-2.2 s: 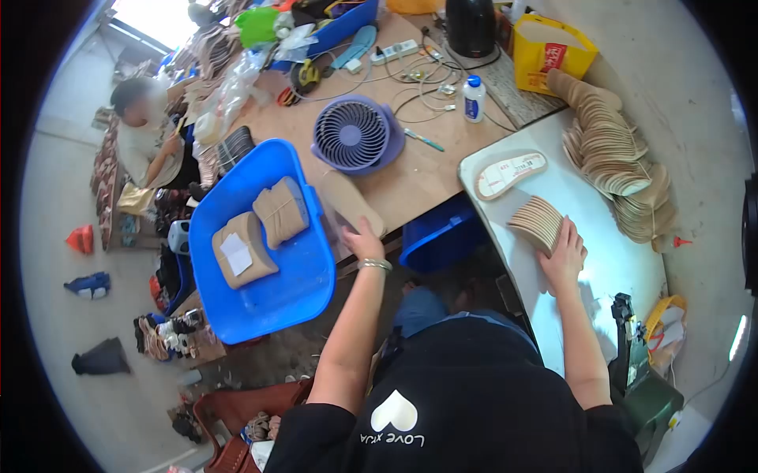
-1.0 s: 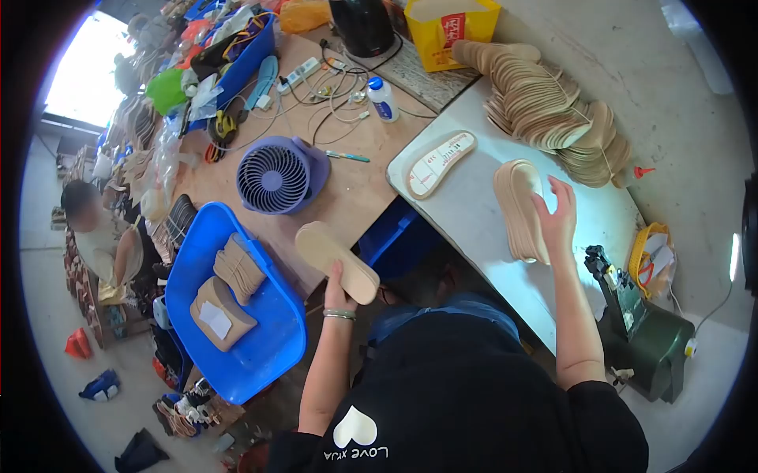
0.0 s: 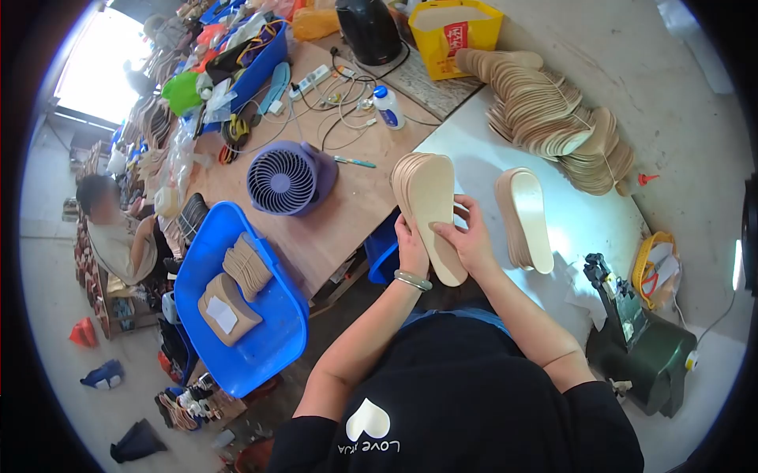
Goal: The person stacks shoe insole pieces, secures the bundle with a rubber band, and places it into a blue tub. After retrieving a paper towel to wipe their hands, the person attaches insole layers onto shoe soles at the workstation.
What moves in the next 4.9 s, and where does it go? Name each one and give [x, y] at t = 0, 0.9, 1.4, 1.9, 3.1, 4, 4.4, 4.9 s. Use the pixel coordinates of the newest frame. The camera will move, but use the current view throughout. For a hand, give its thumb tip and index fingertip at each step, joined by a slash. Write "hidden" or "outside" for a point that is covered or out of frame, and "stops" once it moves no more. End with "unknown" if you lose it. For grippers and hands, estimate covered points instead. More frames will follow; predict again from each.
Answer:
stack of tan insoles: [426, 213] [468, 249] [478, 258] [470, 263] [444, 292] [454, 317] [448, 311] [448, 320]
left hand: [414, 215]/[411, 212] [463, 273]/[468, 238] [468, 302]/[458, 234] [465, 291]/[450, 224] [431, 322]/[443, 268] [430, 355]/[442, 278] [429, 337]/[437, 273] [422, 352]/[434, 281]
right hand: [437, 226]/[457, 195] [511, 234]/[513, 185] [519, 287]/[504, 243] [506, 303]/[514, 216] [494, 296]/[487, 256] [514, 286]/[489, 274] [506, 276]/[477, 264] [506, 280]/[479, 272]

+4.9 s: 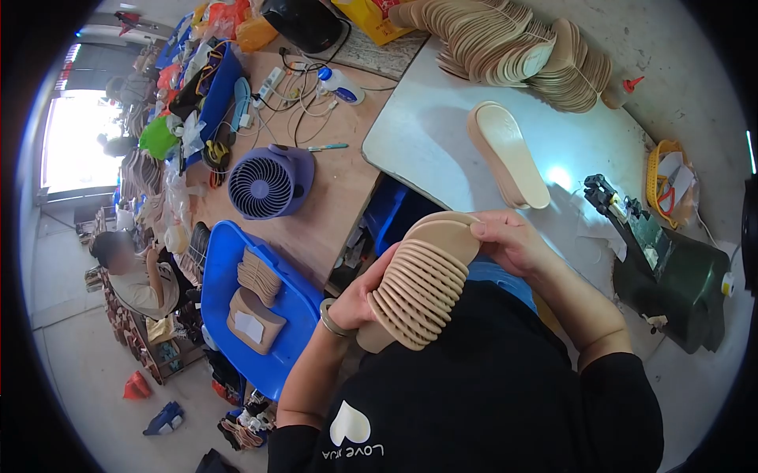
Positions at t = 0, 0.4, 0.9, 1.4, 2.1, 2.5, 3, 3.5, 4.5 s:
stack of tan insoles: [420, 281] [414, 280] [411, 282] [391, 284] [414, 275] [492, 176] [435, 164] [431, 159] [397, 171]
stack of tan insoles: [508, 155] [508, 155] [508, 155] [508, 155] [508, 155] [508, 155] [502, 161] [482, 163] [455, 174]
left hand: [393, 321]/[407, 243] [388, 321]/[404, 246] [379, 321]/[403, 242] [391, 299]/[397, 260] [407, 286]/[421, 224] [479, 151]/[480, 146] [431, 150]/[409, 164] [451, 155]/[403, 162] [384, 161]/[407, 163]
right hand: [474, 224]/[446, 222] [469, 255]/[444, 230] [467, 253]/[433, 228] [439, 273]/[416, 235] [454, 306]/[439, 223] [511, 162]/[516, 131] [499, 156]/[514, 138] [489, 157]/[482, 149] [467, 166]/[460, 164]

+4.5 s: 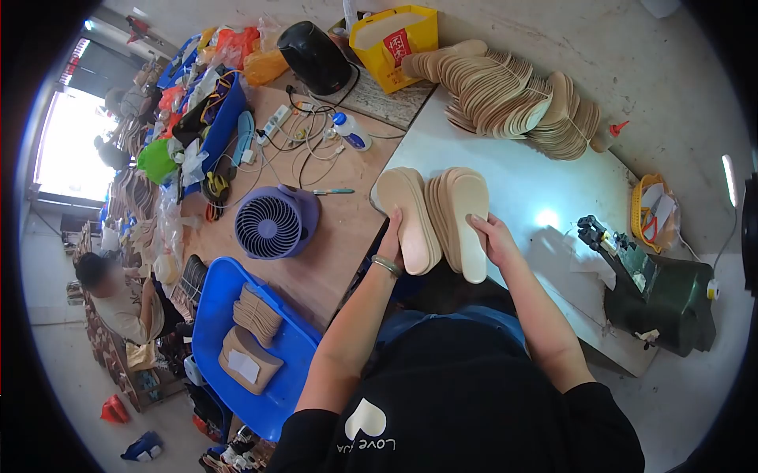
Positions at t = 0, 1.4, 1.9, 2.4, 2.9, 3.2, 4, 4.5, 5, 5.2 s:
stack of tan insoles: [410, 219] [404, 193] [399, 183] stops
stack of tan insoles: [461, 221] [475, 222] [449, 207] [456, 202] [494, 202] [498, 208] [514, 219] [506, 218] [494, 206] [432, 183]
left hand: [398, 209]/[417, 211] [401, 177]/[404, 181] [389, 171]/[374, 168] [447, 206]/[419, 191] [436, 220]/[430, 212] [455, 193]/[454, 180] [483, 210]/[480, 190] [483, 205]/[480, 186] [376, 210]/[378, 195] [340, 182]/[351, 177]
right hand: [475, 215]/[466, 212] [479, 224]/[480, 212] [445, 203]/[469, 190] [456, 201]/[471, 184] [491, 226]/[493, 184] [496, 236]/[495, 187] [521, 249]/[554, 208] [518, 247]/[533, 204] [502, 228]/[520, 197] [434, 196]/[438, 190]

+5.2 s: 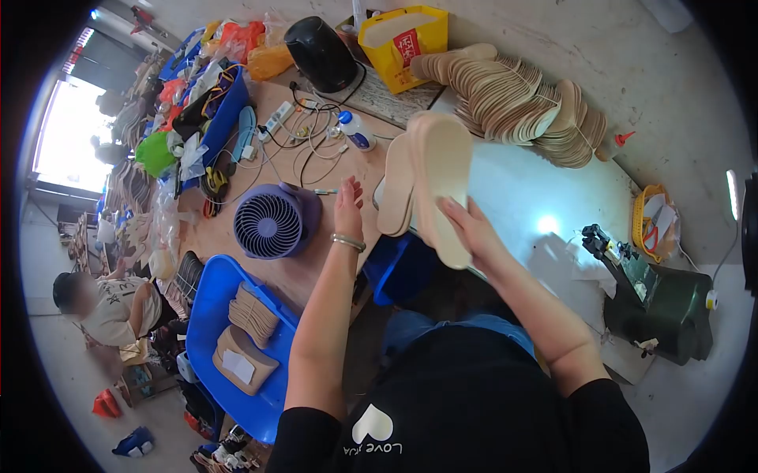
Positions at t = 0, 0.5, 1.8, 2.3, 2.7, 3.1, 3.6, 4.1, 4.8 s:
stack of tan insoles: [397, 186] [404, 181] [451, 187] [451, 201] [484, 200] [480, 224] [482, 226] [526, 287] [530, 280]
stack of tan insoles: [442, 187] [432, 188] [498, 210] [500, 216] [526, 214] [534, 245] [535, 255] [518, 338] [520, 335]
left hand: [345, 182]/[356, 178] [413, 177]/[394, 170] [464, 202]/[419, 171] [451, 190]/[436, 185] [492, 209]/[468, 185] [483, 258]/[481, 229] [469, 264]/[467, 222] [531, 285]/[533, 258] [532, 282]/[536, 253]
right hand: [444, 201]/[446, 194] [429, 199]/[438, 198] [535, 234]/[540, 218] [533, 219]/[532, 208] [526, 227]/[537, 218] [520, 265]/[537, 247] [506, 293]/[511, 278] [669, 453]/[665, 422] unknown

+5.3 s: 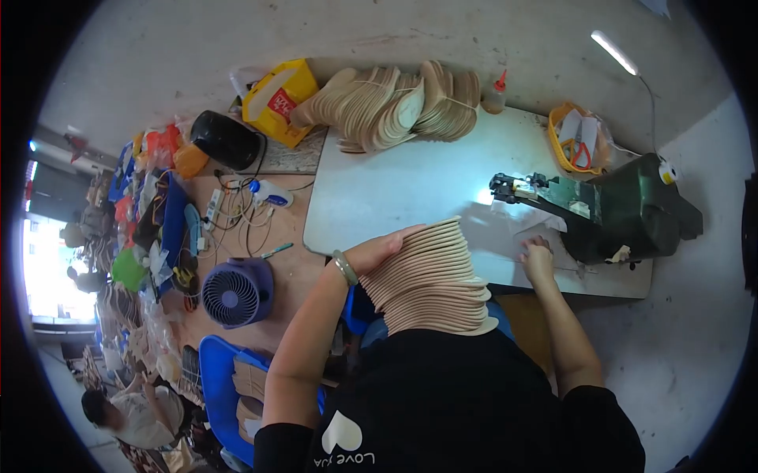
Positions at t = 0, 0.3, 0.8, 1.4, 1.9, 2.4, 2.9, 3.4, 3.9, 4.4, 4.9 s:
stack of tan insoles: [419, 259] [411, 265] [372, 308] [334, 398] [330, 457] outside [280, 434] [281, 423] [281, 418] [286, 414] [269, 423]
stack of tan insoles: [437, 309] [431, 314] [405, 342] [372, 417] [360, 467] outside [270, 425] [269, 410] [269, 405] [274, 396] [266, 407]
rubber band: hidden [475, 230] [337, 282] [299, 366] [338, 444] outside [273, 426] [277, 413] [279, 411] [284, 403] [287, 400]
left hand: [406, 241]/[435, 230] [399, 233]/[415, 229] [344, 292]/[333, 275] [304, 395]/[310, 377] [306, 465]/[304, 449] outside [263, 453]/[270, 438] [272, 433]/[274, 425] [273, 429]/[272, 426] [290, 423]/[287, 429] [258, 428]/[243, 421]
right hand: [521, 251]/[525, 247] [483, 236]/[485, 237] [339, 279]/[334, 283] [311, 381]/[274, 362] [378, 461]/[358, 427] [342, 459]/[339, 450] [270, 425]/[264, 411] [275, 414]/[269, 395] [278, 405]/[268, 391] [275, 390]/[257, 371] [261, 434]/[255, 421]

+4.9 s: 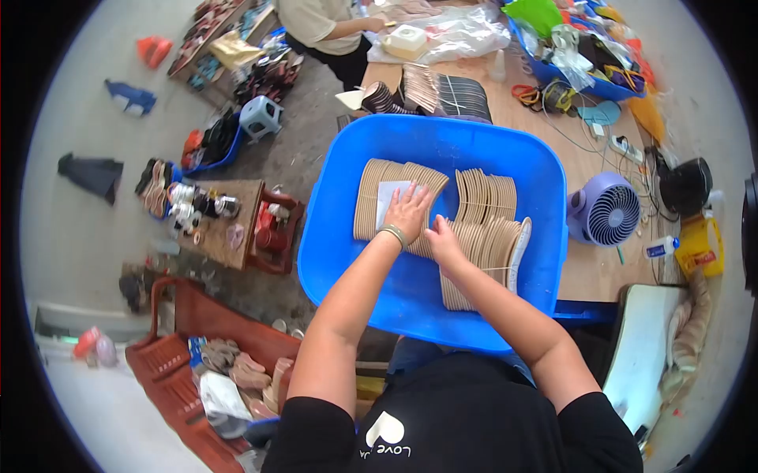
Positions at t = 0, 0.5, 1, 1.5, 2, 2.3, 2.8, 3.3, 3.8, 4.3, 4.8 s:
left hand: [421, 216]/[429, 191] [414, 213]/[435, 198] [412, 211]/[430, 196] [410, 211]/[423, 199] [406, 205]/[419, 197] [406, 206]/[422, 198] [402, 207]/[419, 198] [401, 207]/[422, 197] [406, 210]/[425, 198] [405, 209]/[423, 201] [396, 212]/[416, 197]
right hand: [424, 229]/[434, 214] [430, 209]/[434, 204] [434, 211]/[438, 208] [438, 214]/[443, 208] [447, 211]/[452, 204] [449, 211]/[457, 203] [448, 208]/[456, 203] [448, 209]/[448, 212] [417, 217]/[449, 203] [438, 217]/[440, 208] [421, 203]/[433, 190]

